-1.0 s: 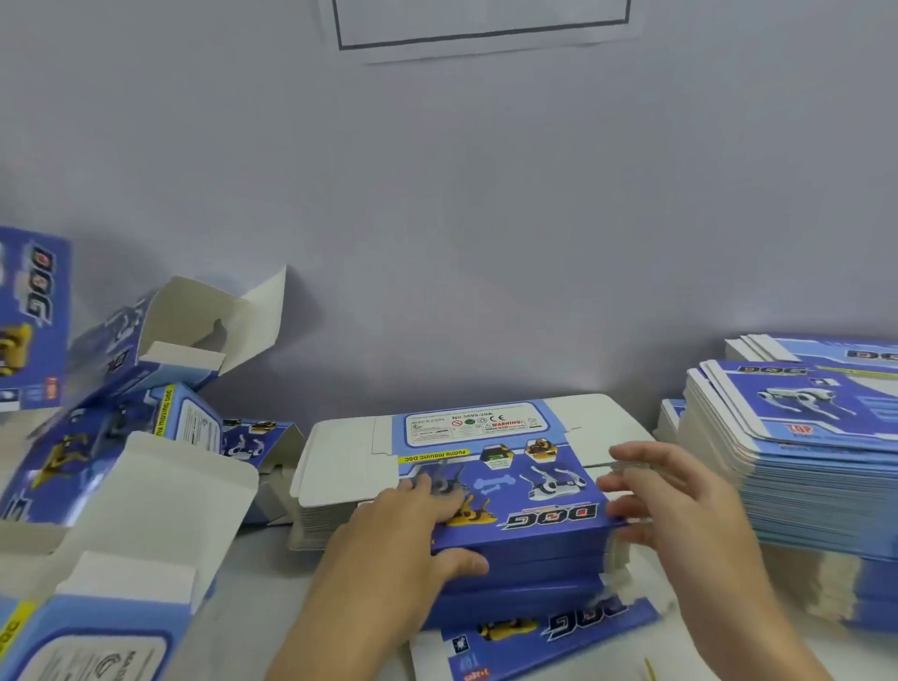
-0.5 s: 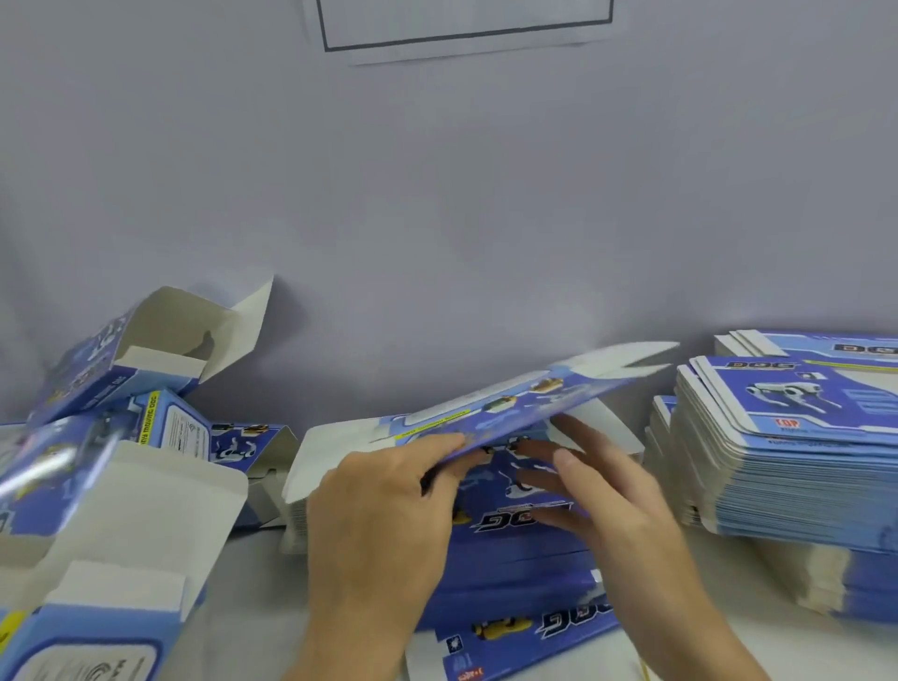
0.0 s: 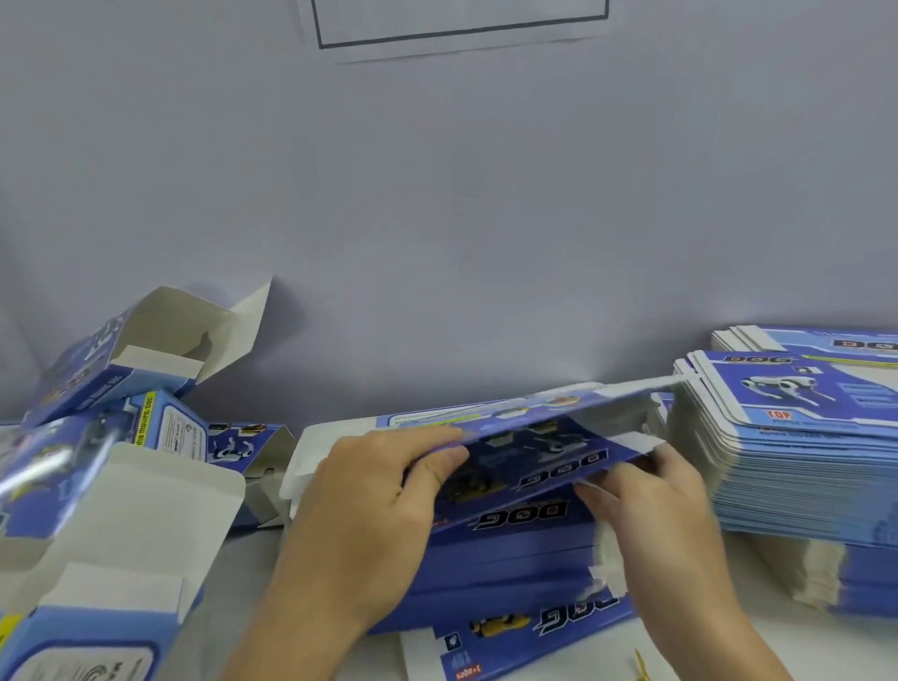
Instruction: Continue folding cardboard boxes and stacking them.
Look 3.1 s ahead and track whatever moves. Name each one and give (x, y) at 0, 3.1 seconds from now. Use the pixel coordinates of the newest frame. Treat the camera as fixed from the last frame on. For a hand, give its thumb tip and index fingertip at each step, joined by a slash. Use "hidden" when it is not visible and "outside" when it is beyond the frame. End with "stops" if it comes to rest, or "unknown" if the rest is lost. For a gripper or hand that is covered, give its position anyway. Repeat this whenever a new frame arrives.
blue robot dog cardboard box: (512, 452) (542, 444)
left hand: (464, 436)/(484, 421) (468, 355)/(415, 342)
right hand: (601, 468)/(586, 431) (590, 490)/(551, 391)

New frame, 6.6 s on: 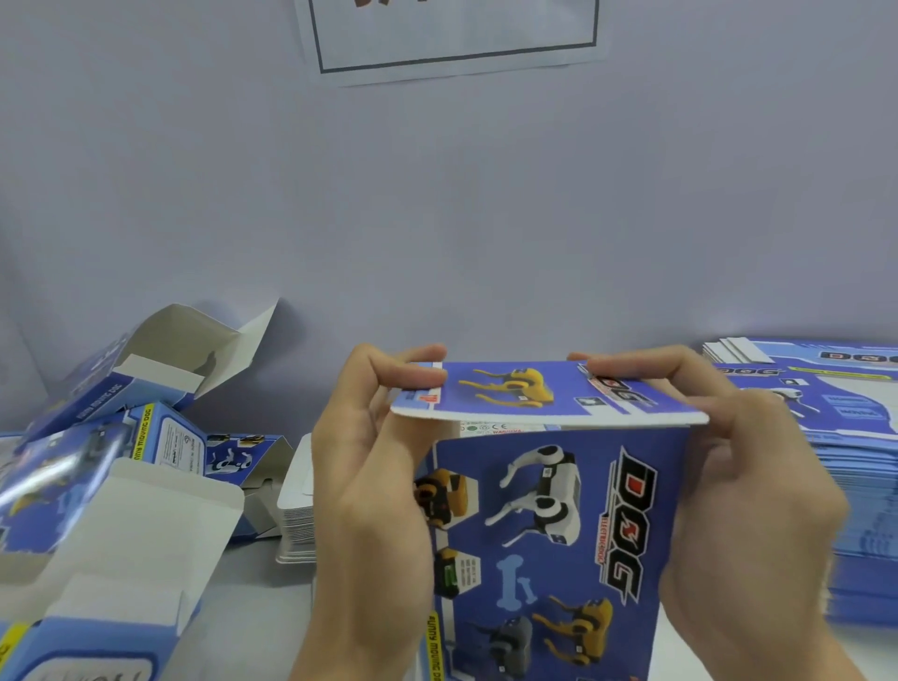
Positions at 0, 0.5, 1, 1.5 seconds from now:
blue robot dog cardboard box: hidden (600, 499) (670, 490) (557, 603)

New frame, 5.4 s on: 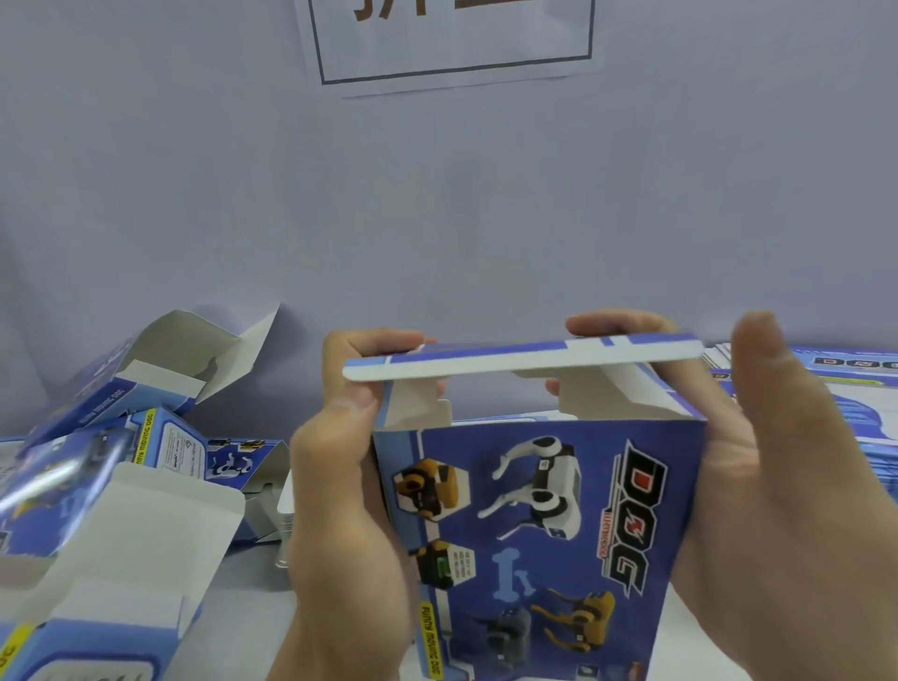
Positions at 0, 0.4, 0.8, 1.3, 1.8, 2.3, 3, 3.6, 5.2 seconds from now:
blue robot dog cardboard box: hidden (542, 533) (548, 535) (551, 532) (568, 544) (569, 579) (550, 583) (554, 569) (532, 560)

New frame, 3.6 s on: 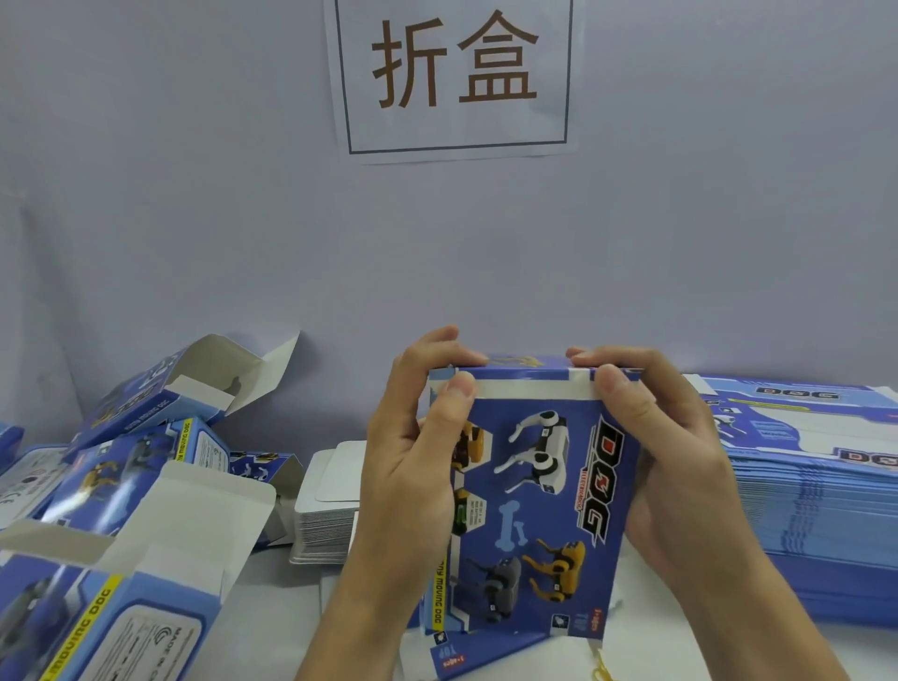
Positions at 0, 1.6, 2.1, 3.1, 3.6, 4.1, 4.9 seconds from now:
blue robot dog cardboard box: (522, 508) (508, 506) stops
left hand: (464, 374)/(492, 370) (487, 381)/(475, 365) (491, 379)/(472, 367) (482, 365)/(467, 357) (490, 377)/(480, 365) (479, 406)/(460, 342) (473, 401)/(462, 357)
right hand: (606, 380)/(587, 377) (590, 400)/(562, 354) (586, 388)/(570, 372) (571, 353)/(558, 359) (578, 384)/(562, 384) (564, 380)/(554, 378) (578, 394)/(555, 393)

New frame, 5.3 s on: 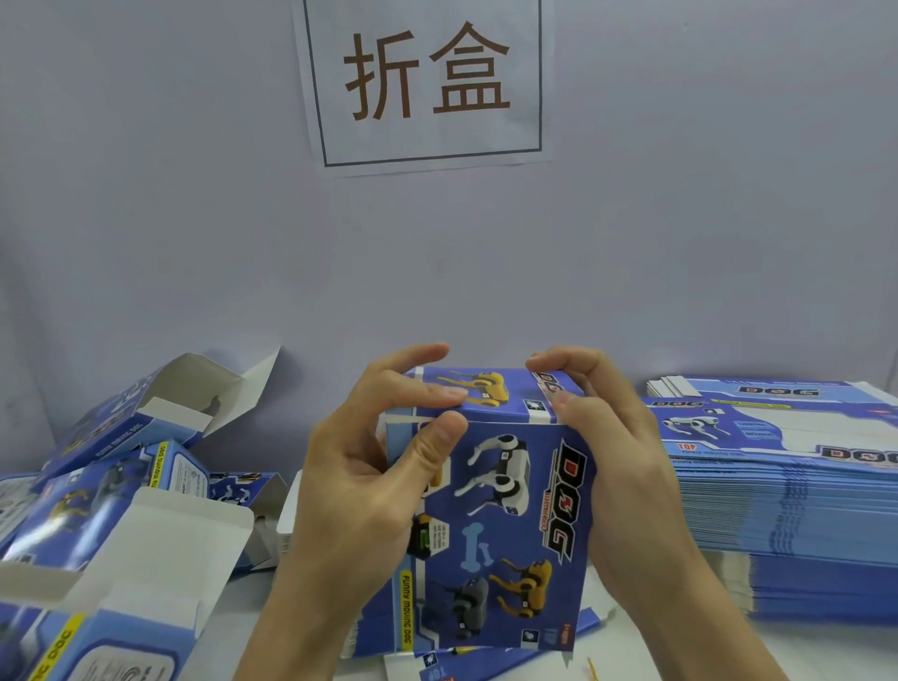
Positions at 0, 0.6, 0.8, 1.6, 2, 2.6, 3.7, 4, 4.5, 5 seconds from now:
blue robot dog cardboard box: (491, 522) (495, 518) (487, 522) (406, 356) (503, 338) (456, 528) (479, 571) (478, 577) stops
left hand: (456, 409)/(458, 401) (480, 418)/(479, 412) (497, 405)/(470, 377) (279, 352)/(249, 348) (430, 394)/(421, 400) (405, 398)/(379, 348) (397, 422)/(414, 398) (405, 430)/(422, 408) (392, 426)/(401, 409) (387, 431)/(408, 412)
right hand: (559, 396)/(536, 379) (556, 388)/(538, 365) (539, 386)/(525, 367) (579, 395)/(562, 375) (502, 381)/(540, 357) (500, 482)/(519, 363) (529, 431)/(497, 384) (539, 435)/(508, 404) (535, 440)/(520, 418) (526, 442)/(516, 420)

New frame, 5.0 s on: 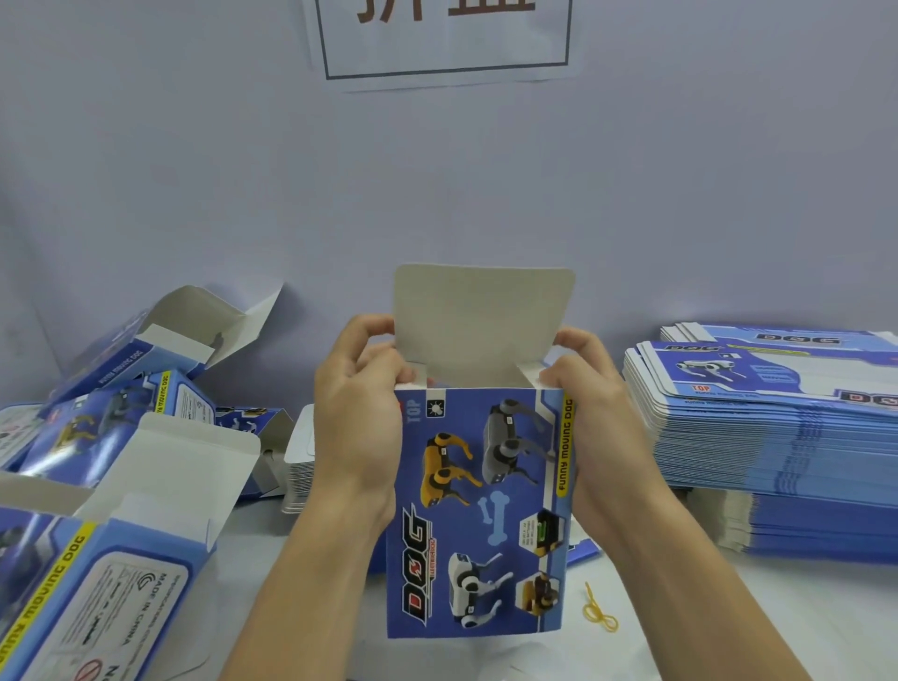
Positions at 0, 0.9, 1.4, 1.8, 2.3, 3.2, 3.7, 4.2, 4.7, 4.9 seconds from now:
blue robot dog cardboard box: (481, 503) (504, 524) (513, 560) (510, 565) (523, 549) (486, 531) (490, 529) (580, 496) (524, 541) (519, 540)
left hand: (395, 359)/(418, 338) (413, 330)/(461, 349) (447, 421)/(456, 407) (479, 433)/(477, 405) (467, 406)/(472, 378) (406, 329)/(421, 399) (399, 347)/(433, 391) (424, 299)/(502, 298) (464, 387)/(470, 360) (462, 383)/(476, 360)
right hand: (539, 374)/(530, 350) (560, 355)/(543, 358) (553, 410)/(528, 387) (558, 409)/(528, 396) (558, 403)/(527, 318) (532, 353)/(521, 404) (530, 402)/(509, 377) (632, 306)/(620, 333) (549, 368)/(539, 349) (547, 370)/(538, 351)

